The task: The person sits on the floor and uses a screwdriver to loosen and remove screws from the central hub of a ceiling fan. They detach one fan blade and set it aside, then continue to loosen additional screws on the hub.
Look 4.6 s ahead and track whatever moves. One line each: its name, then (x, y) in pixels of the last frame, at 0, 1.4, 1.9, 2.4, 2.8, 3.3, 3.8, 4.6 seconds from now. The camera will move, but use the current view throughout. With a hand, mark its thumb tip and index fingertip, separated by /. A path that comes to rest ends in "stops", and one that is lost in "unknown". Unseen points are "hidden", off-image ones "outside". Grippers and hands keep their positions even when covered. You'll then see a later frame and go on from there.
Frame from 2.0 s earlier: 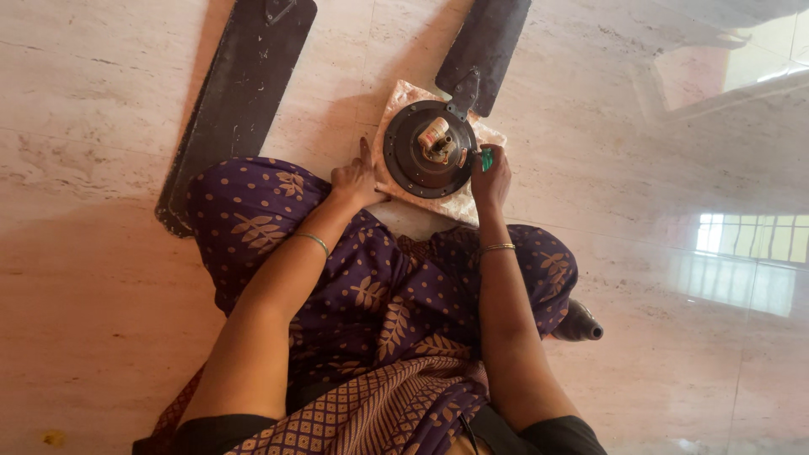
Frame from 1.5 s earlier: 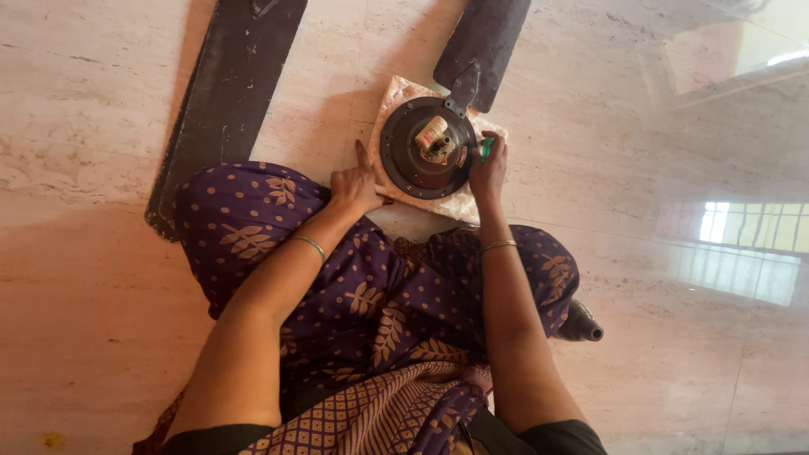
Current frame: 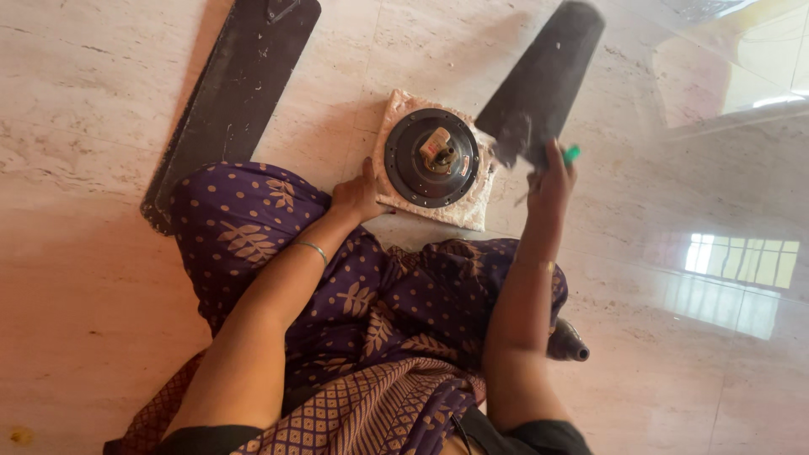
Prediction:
green-handled screwdriver: (568, 158) (511, 354) (549, 325) (538, 314) (531, 306) (534, 298) stops
dark brown fan blade: (544, 82) (375, 276) (345, 290) (163, 105) (202, 99) (213, 102) (222, 108) (224, 109)
left hand: (394, 212)/(363, 154) (351, 246)/(377, 194) (327, 314)/(420, 280) (248, 77)/outside (256, 104)/(182, 18) (266, 109)/(185, 23) (263, 126)/(191, 41) (282, 113)/(202, 38)
right hand: (554, 143)/(549, 145) (493, 365)/(470, 321) (540, 329)/(518, 309) (548, 290)/(537, 273) (541, 286)/(530, 268) (543, 280)/(531, 263) stops

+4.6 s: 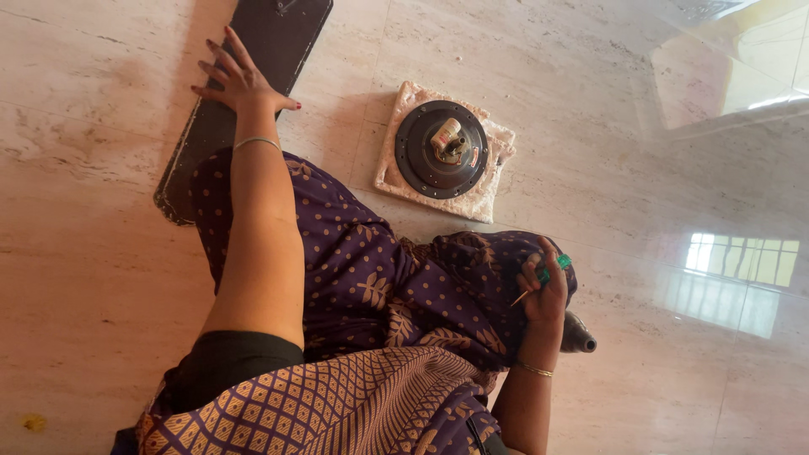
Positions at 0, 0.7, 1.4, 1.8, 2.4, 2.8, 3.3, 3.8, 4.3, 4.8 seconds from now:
green-handled screwdriver: (544, 274) (572, 192) (493, 184) (493, 186) (503, 189) (505, 183) (497, 184) (490, 191) (490, 196) (499, 185)
dark brown fan blade: (244, 97) (244, 116) stops
left hand: (297, 104)/(225, 31) (363, 153)/(337, 94) (399, 203)/(372, 146) (398, 204)/(375, 146) (400, 194)/(381, 139) (399, 185)/(384, 130) (409, 188)/(389, 132) outside outside outside
right hand: (554, 255)/(541, 239) (550, 186)/(557, 172) (489, 194)/(487, 192) (488, 196)/(489, 192) (493, 198)/(492, 191) (496, 189)/(495, 182) (489, 191)/(494, 178) (480, 196)/(490, 184) (484, 200)/(488, 184) (494, 189)/(496, 173)

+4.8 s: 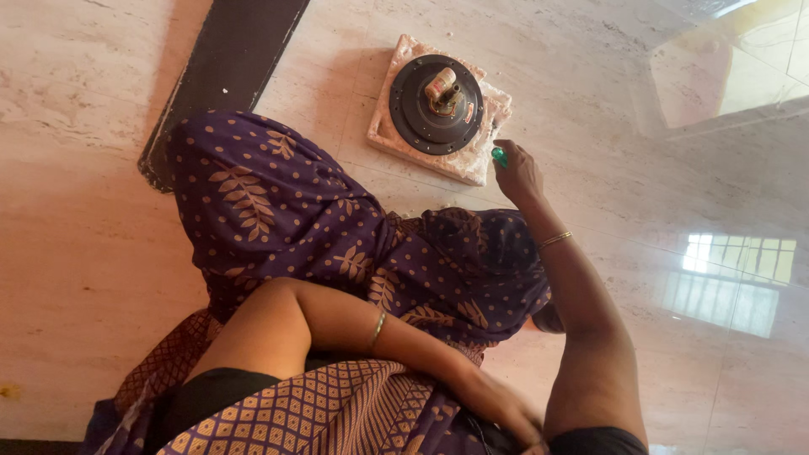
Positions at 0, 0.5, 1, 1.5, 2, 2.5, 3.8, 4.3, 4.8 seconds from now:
green-handled screwdriver: (501, 157) (481, 156) (492, 148) (494, 168) (437, 184) (420, 185) (442, 185) stops
round fan motor hub: (436, 104) (449, 105) (451, 104) (451, 104) (452, 102) stops
left hand: (538, 444)/(552, 449) (396, 334)/(432, 352) (340, 239)/(355, 218) (391, 96)/(370, 63) (387, 152)/(384, 110) (390, 147)/(384, 114) (393, 97)/(358, 75) (413, 131)/(421, 89) (377, 131)/(368, 116)
right hand: (495, 160)/(498, 144) (494, 165)/(491, 122) (491, 146)/(493, 142) (492, 168)/(501, 150) (458, 186)/(454, 144) (433, 163)/(408, 139) (448, 184)/(441, 154) stops

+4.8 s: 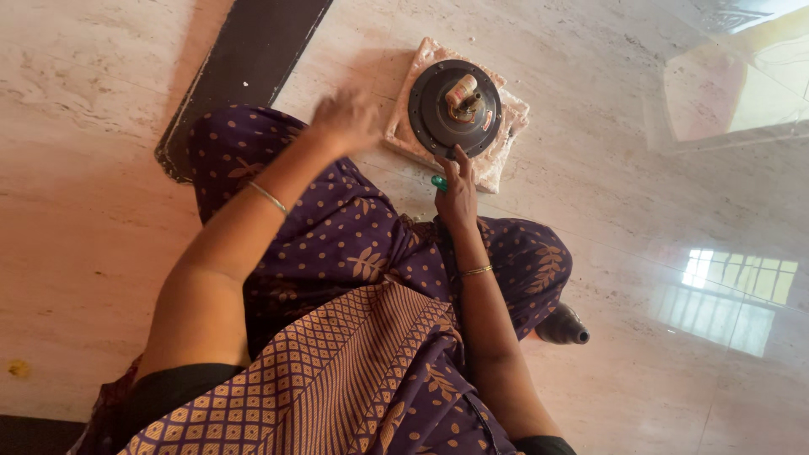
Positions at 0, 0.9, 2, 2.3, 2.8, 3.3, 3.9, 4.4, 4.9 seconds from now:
green-handled screwdriver: (440, 183) (426, 178) (423, 176) (420, 179) (416, 180) (417, 176) (418, 174) (414, 178) (406, 173)
dark brown fan blade: (252, 59) (246, 46) (225, 59) (218, 53) (227, 67) (233, 76) stops
left hand: (374, 131)/(366, 115) (301, 49)/outside (289, 69)/outside (279, 61)/outside (287, 99)/outside (293, 124)/(300, 24) (295, 130)/(309, 34) (301, 127)/(311, 29) (295, 130)/(313, 38)
right hand: (446, 183)/(439, 157) (425, 180)/(422, 167) (419, 177)/(423, 168) (415, 180)/(420, 164) (419, 182)/(419, 170) (420, 183)/(419, 165) (417, 180)/(419, 161) (411, 180)/(412, 167) (400, 175)/(400, 162)

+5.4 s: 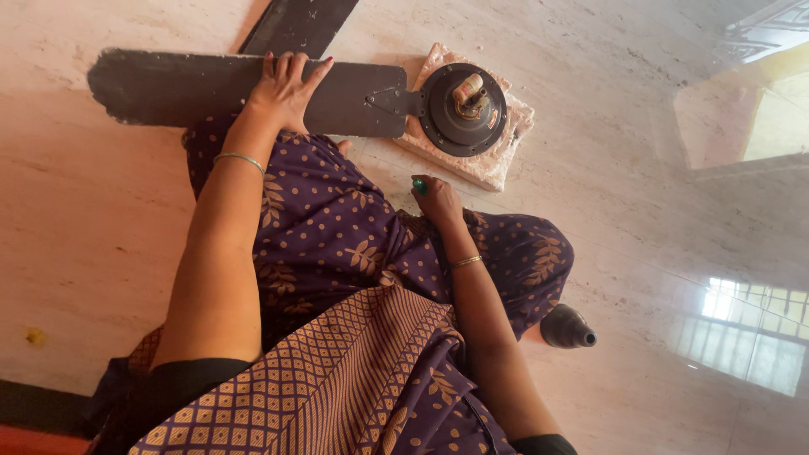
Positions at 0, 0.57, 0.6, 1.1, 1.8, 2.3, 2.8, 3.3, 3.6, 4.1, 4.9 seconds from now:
green-handled screwdriver: (420, 187) (421, 192) (421, 191) (420, 194) (419, 195) (417, 197) (423, 203) stops
left hand: (309, 141)/(329, 58) (310, 145)/(327, 66) (309, 145)/(327, 67) (298, 140)/(327, 66) (293, 134)/(329, 64) (294, 134)/(330, 65) (295, 136)/(330, 66) stops
right hand: (413, 189)/(414, 177) (414, 195)/(418, 183) (414, 195)/(418, 183) (413, 196)/(416, 184) (412, 198)/(416, 186) (416, 202)/(415, 186) (418, 193)/(417, 181) (539, 151)/(542, 143) (526, 154)/(526, 146) (517, 152)/(517, 151) (433, 128)/(433, 120)

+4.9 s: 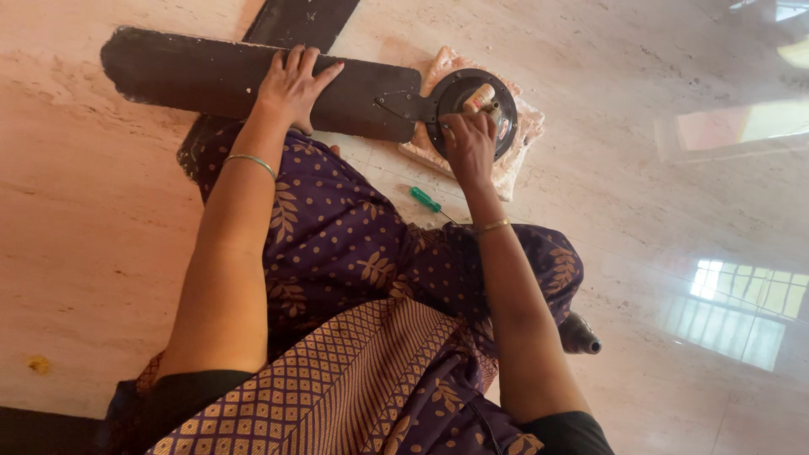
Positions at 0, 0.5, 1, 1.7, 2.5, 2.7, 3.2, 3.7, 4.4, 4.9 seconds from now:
right hand: (444, 129)/(445, 120) (434, 117)/(431, 115) (430, 119)/(429, 119) (431, 121)/(427, 122) (428, 119)/(426, 115) (427, 119)/(425, 115) (431, 122)/(429, 123) (428, 119)/(430, 119) stops

